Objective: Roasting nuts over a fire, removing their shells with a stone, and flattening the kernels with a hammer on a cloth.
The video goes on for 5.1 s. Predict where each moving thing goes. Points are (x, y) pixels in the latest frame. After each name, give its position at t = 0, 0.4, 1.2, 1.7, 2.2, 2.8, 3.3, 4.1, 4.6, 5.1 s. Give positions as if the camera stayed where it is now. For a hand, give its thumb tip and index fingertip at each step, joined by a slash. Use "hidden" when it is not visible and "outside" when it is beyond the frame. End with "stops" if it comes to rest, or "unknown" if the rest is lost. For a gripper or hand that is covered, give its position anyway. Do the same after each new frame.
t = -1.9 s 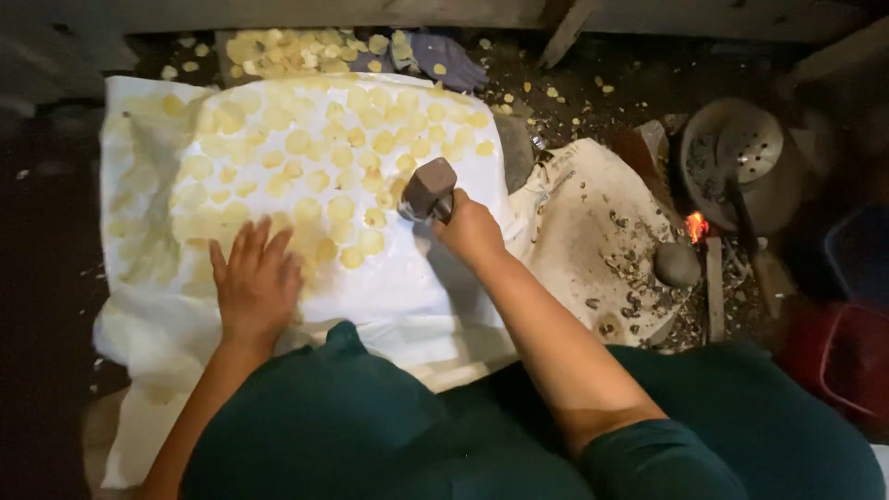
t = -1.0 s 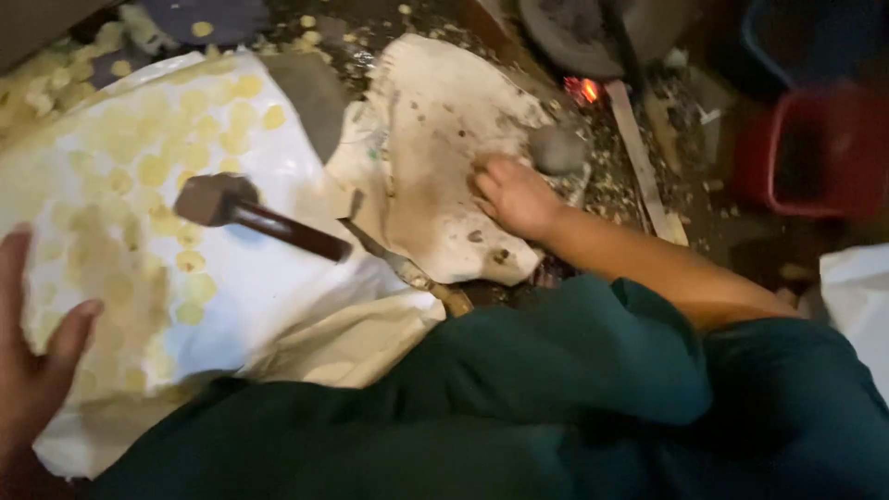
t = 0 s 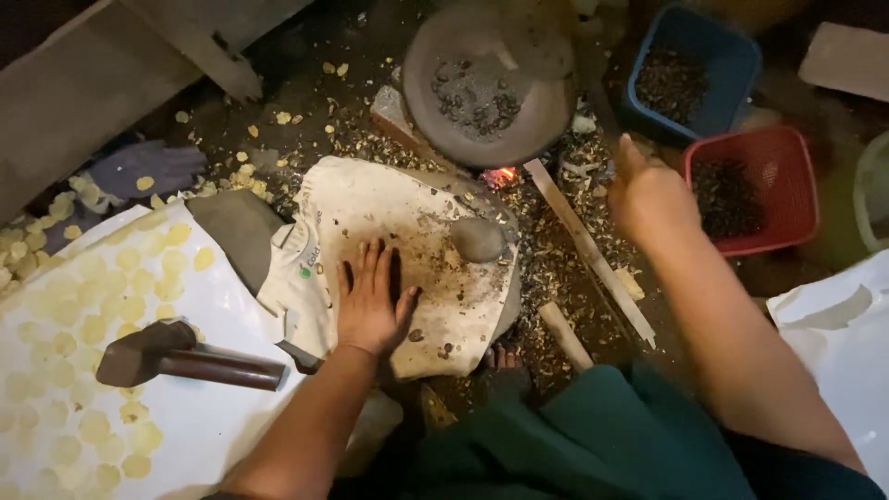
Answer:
long-handled slotted ladle: (583, 83) (520, 144) (554, 144) (526, 133) (526, 130) (521, 135) (565, 127) (509, 132) (529, 123) (546, 155)
left hand: (414, 287)/(386, 245) (409, 287)/(383, 247) (407, 288)/(382, 250) (406, 289)/(381, 250) (403, 289)/(378, 251) (401, 289)/(376, 252) (402, 282)/(375, 245) (402, 290)/(376, 251) (536, 412)/(542, 401) (495, 290)/(482, 280)
right hand: (607, 183)/(617, 146) (567, 200)/(559, 183) (617, 155)/(608, 160) (574, 173)/(571, 169) (573, 172)/(566, 166) (579, 176)/(572, 167) (613, 178)/(618, 161) (566, 180)/(559, 171) (594, 177)/(589, 164) (599, 192)/(596, 193)

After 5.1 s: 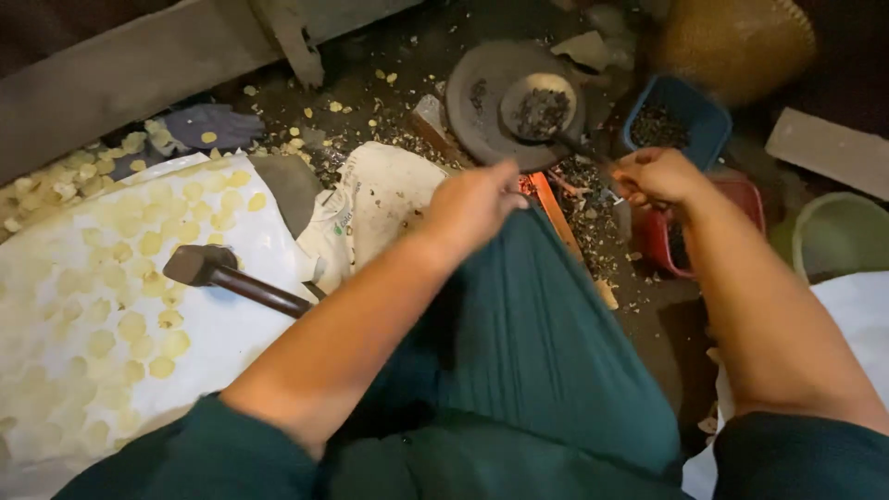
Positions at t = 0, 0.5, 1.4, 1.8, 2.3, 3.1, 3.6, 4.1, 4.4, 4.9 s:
long-handled slotted ladle: (574, 144) (551, 134) (558, 123) stops
long flat firewood stick: (569, 239) (569, 239) (569, 239) (569, 239) (569, 239) (569, 239) (578, 173) (631, 219) (622, 212) (432, 159)
left hand: (529, 219)/(519, 212) (468, 261)/(462, 223) (449, 240)/(434, 199) stops
right hand: (619, 171)/(615, 174) (598, 165)/(590, 165) (607, 165)/(599, 159) (615, 167)/(608, 160) (618, 170)/(608, 161) (631, 161)/(598, 171) (556, 184)/(542, 173) (604, 239)/(613, 225) (590, 243)/(594, 226) (622, 172)/(606, 173)

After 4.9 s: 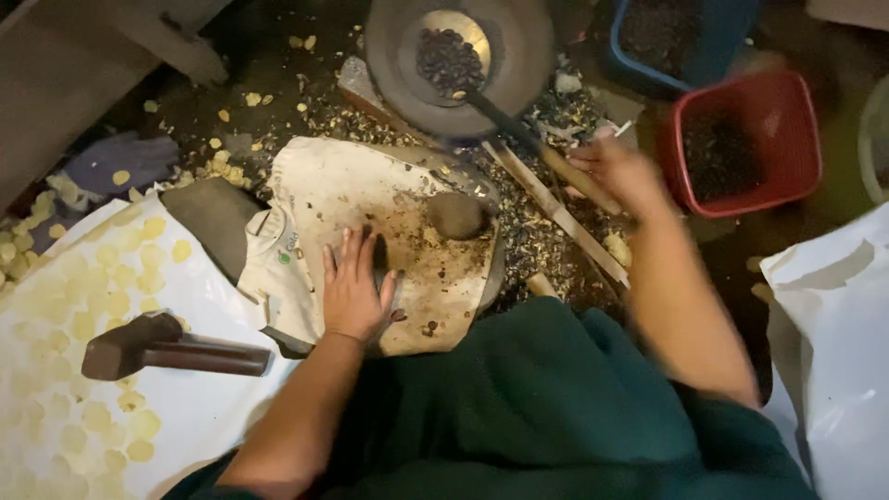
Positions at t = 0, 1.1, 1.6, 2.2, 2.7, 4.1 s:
round grey stone: (457, 215) (457, 215) (457, 215) (448, 225) (414, 253) (381, 266)
left hand: (393, 272)/(368, 232) (403, 268)/(388, 235) (400, 263)/(346, 219) (381, 278)/(379, 264) (375, 275)/(369, 254) (364, 282)/(346, 262)
right hand: (591, 145)/(574, 145) (427, 52)/(445, 34) (406, 161)/(400, 161) (438, 258)/(421, 220) (401, 274)/(396, 235) (374, 278)/(362, 242)

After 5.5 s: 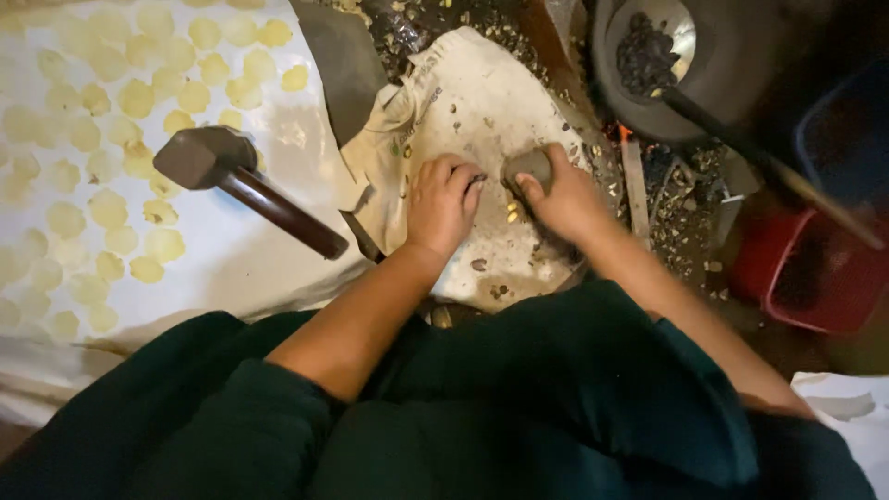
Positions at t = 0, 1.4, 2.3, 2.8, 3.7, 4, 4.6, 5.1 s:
round grey stone: (528, 172) (508, 164) (503, 168) (517, 143) (532, 156) (540, 168) stops
left hand: (480, 184)/(479, 170) (465, 192)/(475, 173) (456, 197)/(466, 182) (478, 179)/(469, 131) (495, 217)/(466, 147) (490, 215)/(468, 153) (482, 208)/(484, 168) (479, 193)/(475, 148)
right hand: (523, 168)/(546, 139) (505, 184)/(519, 146) (501, 185)/(518, 148) (509, 161)/(531, 126) (516, 189)/(531, 150) (524, 143)/(523, 113) outside (508, 54)/(526, 40)

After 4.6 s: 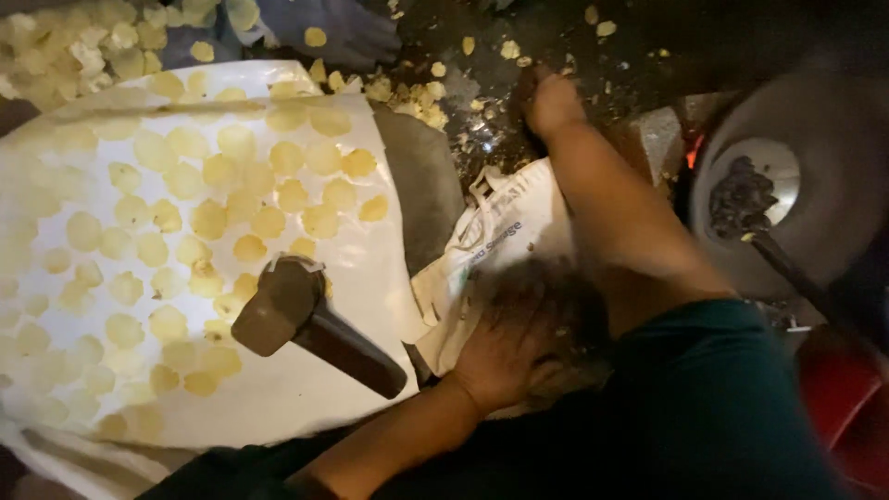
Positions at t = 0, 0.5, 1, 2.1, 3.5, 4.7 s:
round grey stone: (616, 321) (616, 321) (607, 318) (642, 329) stops
handful of yellow nut kernels: (565, 327) (565, 327) (565, 327) (553, 339) (533, 326) (569, 355)
left hand: (557, 369)/(562, 324) (553, 348)/(554, 302) (530, 324)/(541, 322) (543, 334)/(560, 316) (523, 311)/(545, 314) (516, 309)/(531, 291)
right hand: (523, 105)/(537, 75) (597, 212)/(615, 195) (590, 349)/(601, 303) (577, 340)/(571, 317) (584, 362)/(589, 335) (619, 347)/(621, 333)

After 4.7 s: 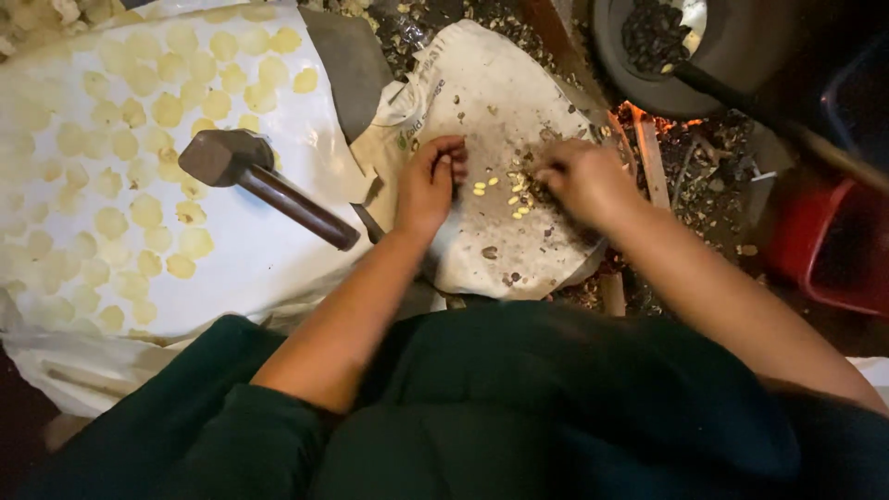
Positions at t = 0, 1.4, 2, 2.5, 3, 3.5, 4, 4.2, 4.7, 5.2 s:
metal hammer with dark handle: (256, 176) (256, 176) (256, 176) (256, 176) (256, 176) (256, 176) (256, 130) (280, 132) (277, 136) (195, 111)
handful of yellow nut kernels: (504, 193) (511, 199) (458, 191) (463, 192) (450, 179) (199, 44) hidden hidden hidden hidden
left hand: (450, 160)/(461, 140) (493, 178)/(498, 172) (466, 141)/(492, 145) (448, 159)/(463, 158) (440, 153)/(454, 152) outside/(230, 24) (177, 142)/(175, 131) (152, 146)/(142, 130) (134, 167)/(114, 152) (153, 171)/(142, 159)
right hand: (545, 173)/(548, 163) (523, 216)/(519, 194) (510, 210)/(516, 190) (520, 200)/(516, 178) (521, 203)/(520, 189) (377, 167)/(378, 136) (277, 156)/(297, 124) (311, 156)/(323, 118) (304, 151)/(314, 95) (241, 133)/(252, 97)

